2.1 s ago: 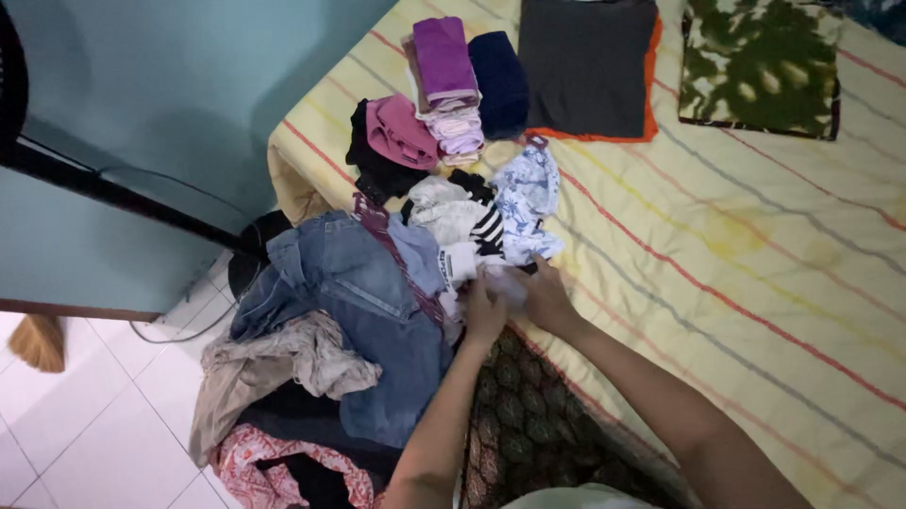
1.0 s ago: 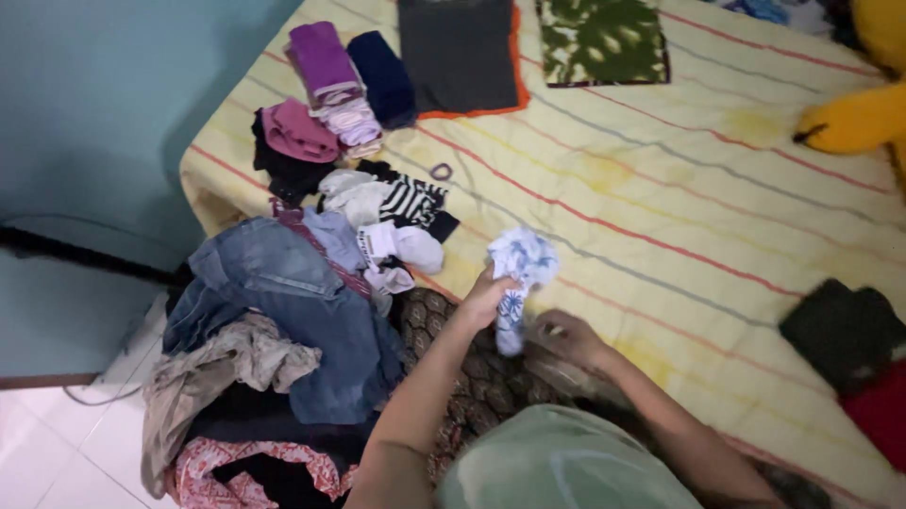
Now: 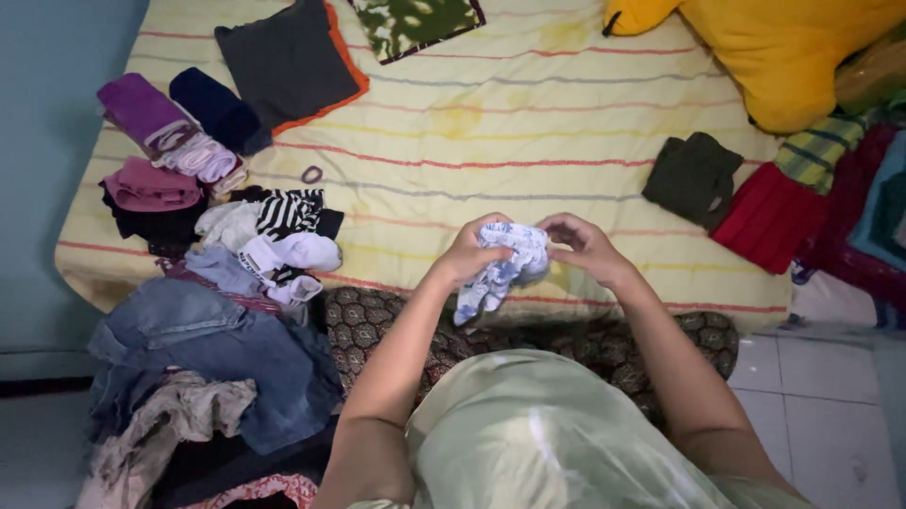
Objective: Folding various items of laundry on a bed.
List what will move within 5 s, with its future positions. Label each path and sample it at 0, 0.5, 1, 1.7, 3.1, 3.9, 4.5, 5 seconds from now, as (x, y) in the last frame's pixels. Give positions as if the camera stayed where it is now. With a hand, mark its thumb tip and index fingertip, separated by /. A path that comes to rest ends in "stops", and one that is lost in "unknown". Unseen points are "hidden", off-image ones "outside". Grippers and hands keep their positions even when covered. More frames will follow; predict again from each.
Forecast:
white shorts with blue palm print: (507, 262) (519, 245) (542, 231) (515, 231) (529, 242) (519, 247) (550, 239) (533, 243)
left hand: (512, 256)/(515, 231) (494, 225)/(493, 202) (502, 227)/(487, 214) (485, 219)/(457, 210) (518, 225)/(523, 216) (518, 233)/(515, 221) (499, 277)/(499, 264) (442, 226)/(437, 215)
right hand: (546, 256)/(540, 229) (564, 227)/(577, 220) (601, 215)/(587, 198) (587, 219)/(577, 204) (547, 255)/(528, 220) (565, 238)/(529, 232) (600, 207)/(587, 198) (592, 228)/(588, 212)

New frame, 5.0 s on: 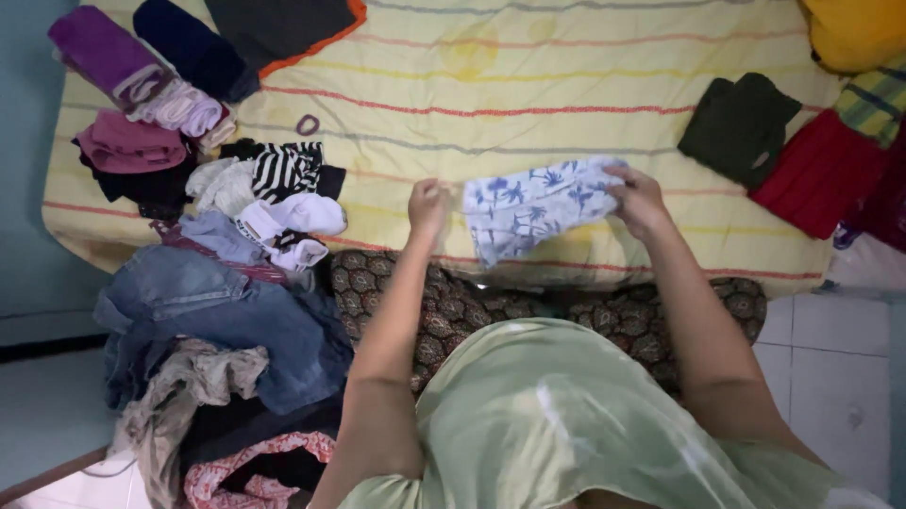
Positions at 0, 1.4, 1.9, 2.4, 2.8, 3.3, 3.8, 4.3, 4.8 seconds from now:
white shorts with blue palm print: (541, 205) (563, 185) (572, 194) (570, 197) (562, 198) (543, 169) (525, 207) stops
left hand: (441, 187)/(435, 175) (508, 208)/(508, 179) (505, 205)/(507, 194) (492, 215)/(490, 203) (484, 204)/(473, 196) (456, 191)/(457, 179) (455, 233)/(446, 237) (461, 231)/(456, 237) (459, 228)/(456, 224)
right hand: (606, 187)/(602, 170) (626, 172)/(633, 148) (634, 173)/(639, 154) (630, 175)/(636, 156) (629, 177)/(636, 157) (630, 164)/(631, 142) (607, 213)/(620, 206) (586, 222)/(607, 209) (582, 218)/(603, 185)

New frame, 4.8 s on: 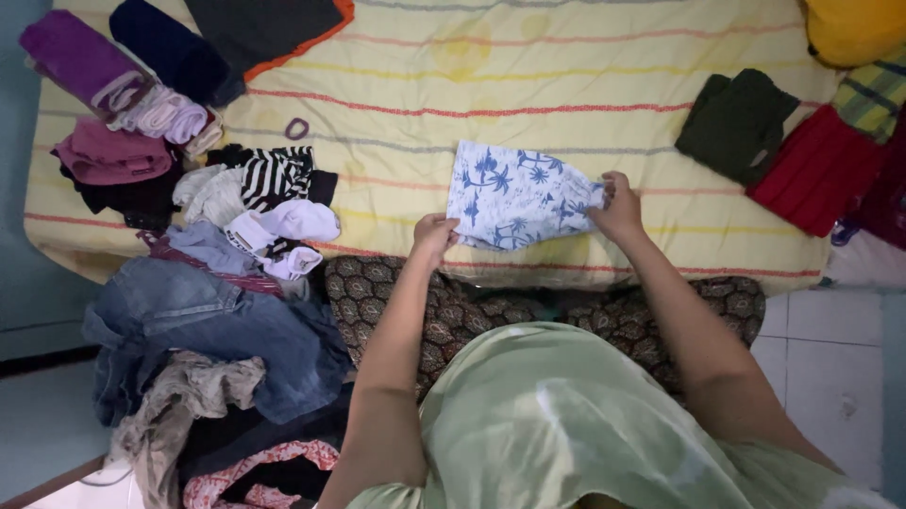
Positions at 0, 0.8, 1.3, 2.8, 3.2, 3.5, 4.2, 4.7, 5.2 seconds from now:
white shorts with blue palm print: (521, 197) (526, 202) (527, 201) (546, 196) (545, 195) (544, 199) (544, 202) (541, 199) (514, 196)
left hand: (458, 221)/(455, 217) (454, 232)/(460, 213) (470, 228)/(456, 213) (491, 240)/(493, 226) (487, 225)/(482, 219) (485, 234)/(476, 221) (526, 272)/(538, 223) (534, 268)/(543, 223) (529, 264)/(529, 234)
right hand: (583, 209)/(604, 175) (598, 210)/(591, 191) (595, 217)/(596, 201) (542, 232)/(541, 228) (541, 214)/(543, 208) (539, 215)/(541, 210) (611, 193)/(626, 180) (584, 194)/(594, 173) (498, 210)/(512, 177)

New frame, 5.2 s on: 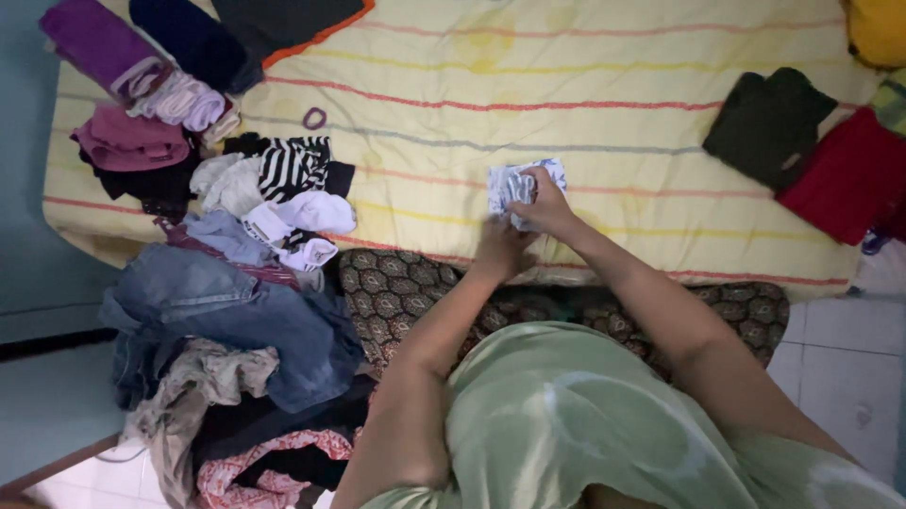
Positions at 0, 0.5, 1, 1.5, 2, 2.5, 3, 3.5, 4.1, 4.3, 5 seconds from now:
white shorts with blue palm print: (524, 191) (527, 196) (522, 198) (520, 221) (522, 220) (521, 214) (520, 213) (524, 214) (521, 210) stops
left hand: (537, 261)/(537, 230) (512, 231)/(508, 201) (512, 227)/(511, 247) (522, 244)/(507, 218) (497, 235)/(493, 201) (519, 238)/(527, 209) (523, 244)/(525, 208) (512, 238)/(496, 190) (499, 245)/(485, 243) stops
right hand: (507, 206)/(522, 172) (552, 187)/(555, 163) (541, 211)/(558, 197) (539, 231)/(561, 204) (556, 234)/(562, 232) (556, 249)/(557, 242) (551, 246)/(557, 237) (559, 242)/(568, 233) (559, 249)/(562, 238) (561, 246)/(565, 237) (553, 244)/(561, 238)

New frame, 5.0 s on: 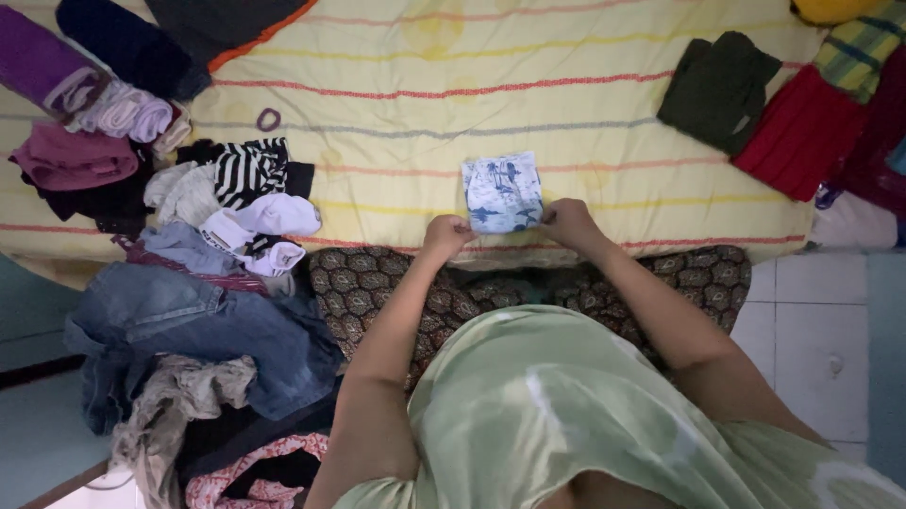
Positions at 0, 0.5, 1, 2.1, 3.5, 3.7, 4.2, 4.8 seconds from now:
white shorts with blue palm print: (503, 192) (506, 191) (506, 190) (506, 194) (733, 124) (731, 127) (754, 117) (738, 125)
left hand: (478, 235)/(470, 232) (475, 232)/(466, 231) (479, 241)/(470, 227) (490, 220)/(486, 210) (699, 126)/(707, 97) (696, 126)/(709, 97) (722, 120)/(764, 93) (705, 147)/(741, 100)
right hand: (535, 228)/(543, 222) (551, 223)/(559, 218) (542, 227)/(550, 214) (533, 198)/(528, 200) (759, 149)/(796, 116) (758, 151)/(795, 120) (769, 146)/(785, 109) (752, 156)/(772, 113)

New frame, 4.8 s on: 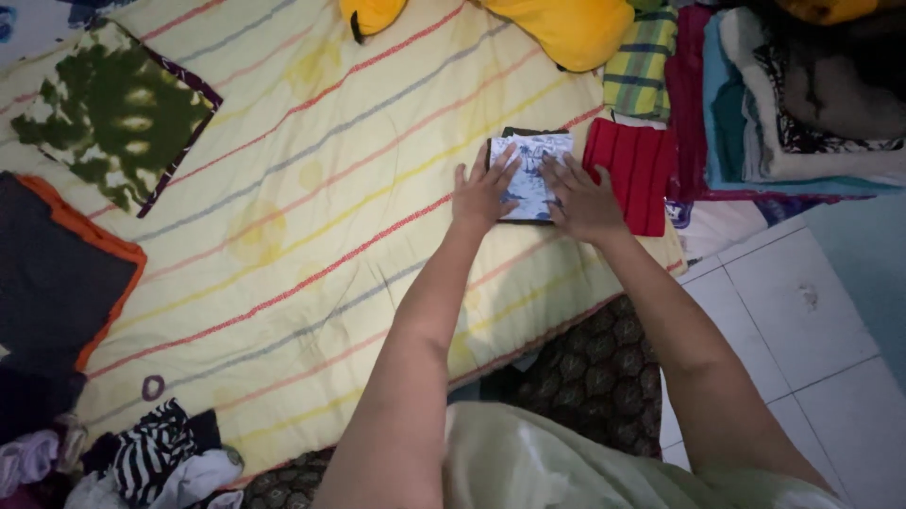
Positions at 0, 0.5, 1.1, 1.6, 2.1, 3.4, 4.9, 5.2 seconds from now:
black and white striped garment: (156, 445) (156, 445) (156, 445) (156, 445) (180, 427) (169, 437) (244, 458) (301, 399)
white sock with black lettering: (191, 478) (191, 478) (191, 478) (191, 478) (220, 472) outside outside outside
left hand: (516, 207)/(519, 158) (484, 239)/(474, 192) (301, 385)/(301, 376) outside outside outside outside (228, 494)/(226, 473)
right hand: (551, 207)/(543, 166) (535, 231)/(531, 189) (335, 385)/(318, 387) (235, 505)/outside (204, 492)/(161, 499) outside outside (244, 499)/(216, 468)

